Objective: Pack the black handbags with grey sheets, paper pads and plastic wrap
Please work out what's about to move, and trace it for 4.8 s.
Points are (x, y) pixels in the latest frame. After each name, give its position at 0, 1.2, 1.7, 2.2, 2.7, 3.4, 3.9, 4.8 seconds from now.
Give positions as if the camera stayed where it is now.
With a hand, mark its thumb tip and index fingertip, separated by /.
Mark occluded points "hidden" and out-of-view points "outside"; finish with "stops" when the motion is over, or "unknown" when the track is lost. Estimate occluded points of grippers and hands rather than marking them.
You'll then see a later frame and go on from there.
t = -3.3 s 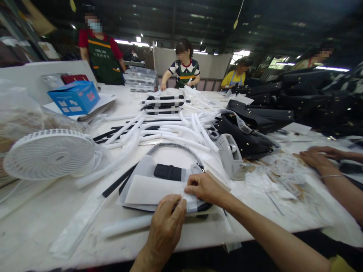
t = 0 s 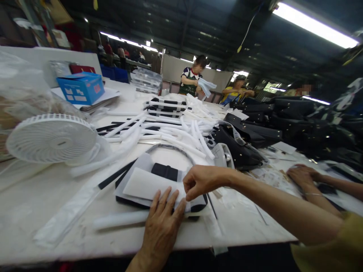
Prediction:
black handbag wrapped in grey sheet and paper pad: (161, 186) (161, 186) (161, 186) (160, 185) (168, 188) (170, 186) (170, 185) (159, 187)
white foam tube: (136, 218) (136, 218) (136, 218) (136, 218) (163, 226) hidden hidden hidden
left hand: (184, 210)/(187, 200) (182, 212)/(186, 200) (183, 212)/(187, 200) (166, 207)/(173, 194) (152, 217)/(158, 195) (144, 213)/(154, 200) (151, 216)/(159, 204) (157, 211)/(160, 211)
right hand: (189, 202)/(190, 198) (180, 183)/(176, 161) (194, 176)/(195, 165) (186, 210)/(174, 197) (199, 197)/(186, 187) (167, 207)/(156, 194) (171, 205)/(156, 199) (111, 198)/(110, 205)

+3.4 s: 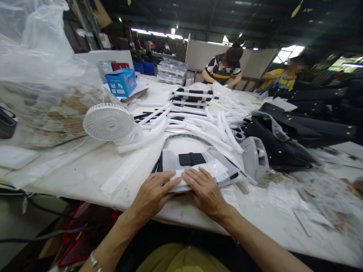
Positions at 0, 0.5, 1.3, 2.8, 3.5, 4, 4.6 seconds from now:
black handbag wrapped in grey sheet and paper pad: (194, 171) (194, 170) (187, 170) (194, 172) (196, 172) (192, 166) (185, 162)
white foam tube: hidden hidden hidden hidden (207, 187) (203, 181) (200, 173)
translucent plastic wrap strip: hidden hidden hidden (55, 255) (208, 255) (184, 246) (170, 227)
left hand: (171, 189)/(180, 180) (177, 192)/(184, 184) (182, 189)/(184, 190) (179, 193)/(186, 186) (176, 197)/(186, 187) (174, 191)/(182, 179) (171, 185)/(179, 174)
right hand: (191, 188)/(182, 175) (195, 188)/(182, 180) (147, 171)/(146, 176) (123, 258)/(125, 262) (203, 209)/(200, 206) (194, 202)/(189, 195) (187, 186)/(186, 184)

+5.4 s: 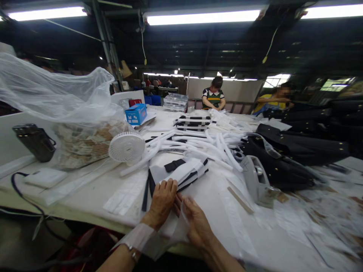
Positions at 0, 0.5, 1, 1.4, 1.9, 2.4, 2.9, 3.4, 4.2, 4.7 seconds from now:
black handbag wrapped in grey sheet and paper pad: (179, 174) (178, 172) (179, 178) (179, 183) (178, 169) (176, 179) (174, 179) (173, 178) (179, 177) (181, 172)
white foam tube: (190, 180) (183, 177) (186, 184) (188, 194) (181, 171) (184, 192) (180, 193) (186, 190) (196, 186) (185, 176)
translucent plastic wrap strip: (173, 238) (183, 231) (180, 227) (177, 223) (165, 220) (166, 215) (173, 163) (161, 164) (156, 217) (178, 201)
left hand: (169, 189)/(174, 181) (156, 190)/(161, 179) (157, 195)/(163, 185) (158, 198)/(166, 190) (154, 183)/(160, 171) (157, 197)/(165, 192) (159, 196)/(166, 193) (163, 195)/(170, 190) (159, 193)/(166, 188) (157, 182)/(165, 172)
right hand: (184, 197)/(182, 197) (178, 191)/(185, 195) unknown

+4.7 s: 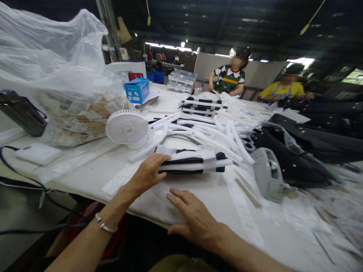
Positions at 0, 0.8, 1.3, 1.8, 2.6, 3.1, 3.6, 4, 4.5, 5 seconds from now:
black handbag wrapped in grey sheet and paper pad: (190, 161) (193, 155) (194, 151) (194, 147) (190, 142) (190, 141) (189, 140) (192, 147) (192, 172) (188, 170)
white foam tube: (194, 165) (196, 157) (197, 153) (197, 149) (193, 141) (193, 139) (192, 139) (194, 148) (199, 184) hidden
translucent plastic wrap strip: (164, 198) (164, 198) (164, 198) (176, 193) (196, 171) (198, 182) (192, 195) (178, 198) (176, 221) (175, 206)
left hand: (162, 169)/(171, 159) (167, 163)/(173, 151) (170, 160)/(174, 147) (171, 157)/(175, 144) (168, 150)/(170, 138) (168, 148)/(169, 137) (168, 149)/(169, 136) (169, 158)/(172, 144) (168, 196)/(180, 187) (170, 195)/(178, 187)
right hand: (168, 228)/(169, 195) (205, 215)/(202, 226) (190, 247)/(188, 244) (177, 169)/(183, 164) (199, 175)/(196, 165) (191, 169)/(194, 167) (188, 191)/(193, 192) (172, 204)/(174, 203) (174, 248)/(181, 256) (179, 189)/(169, 178)

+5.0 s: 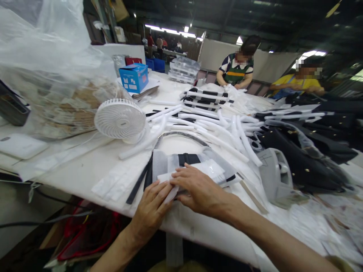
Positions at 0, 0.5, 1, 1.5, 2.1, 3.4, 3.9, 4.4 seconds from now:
translucent plastic wrap strip: (175, 215) (173, 213) (173, 211) (175, 214) (175, 218) (172, 180) stops
left hand: (169, 201)/(178, 192) (165, 199)/(171, 192) (163, 196)/(170, 189) (162, 197)/(171, 188) (165, 198)/(172, 190) (165, 207)/(175, 197) (164, 185)/(166, 193) (177, 199)/(183, 189)
right hand: (179, 195)/(168, 183) (176, 187)/(168, 187) (176, 211)/(169, 211) (171, 196)/(171, 198) (168, 193)/(168, 196) (172, 208)/(169, 212) (172, 178)/(172, 181) (175, 178)/(176, 180)

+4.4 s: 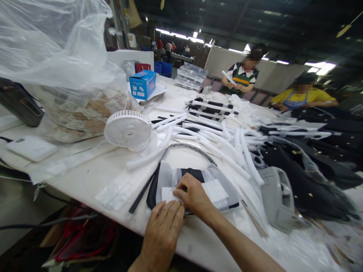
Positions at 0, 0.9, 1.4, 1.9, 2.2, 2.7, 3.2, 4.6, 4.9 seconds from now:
black handbag wrapped in grey sheet and paper pad: (193, 190) (188, 191) (188, 191) (188, 191) (188, 191) (188, 191) (188, 191) (200, 207) (196, 204)
piece of clear tape: hidden hidden (305, 212) (295, 227) (272, 219) (168, 194) (171, 188) hidden hidden
right hand: (177, 192)/(178, 194) (304, 201)/(304, 210) (308, 200)/(312, 205) (299, 232)/(304, 243) (273, 219)/(274, 223) (177, 200)/(178, 197) (171, 190)/(173, 180) (227, 218)/(228, 190) (215, 228)/(218, 200)

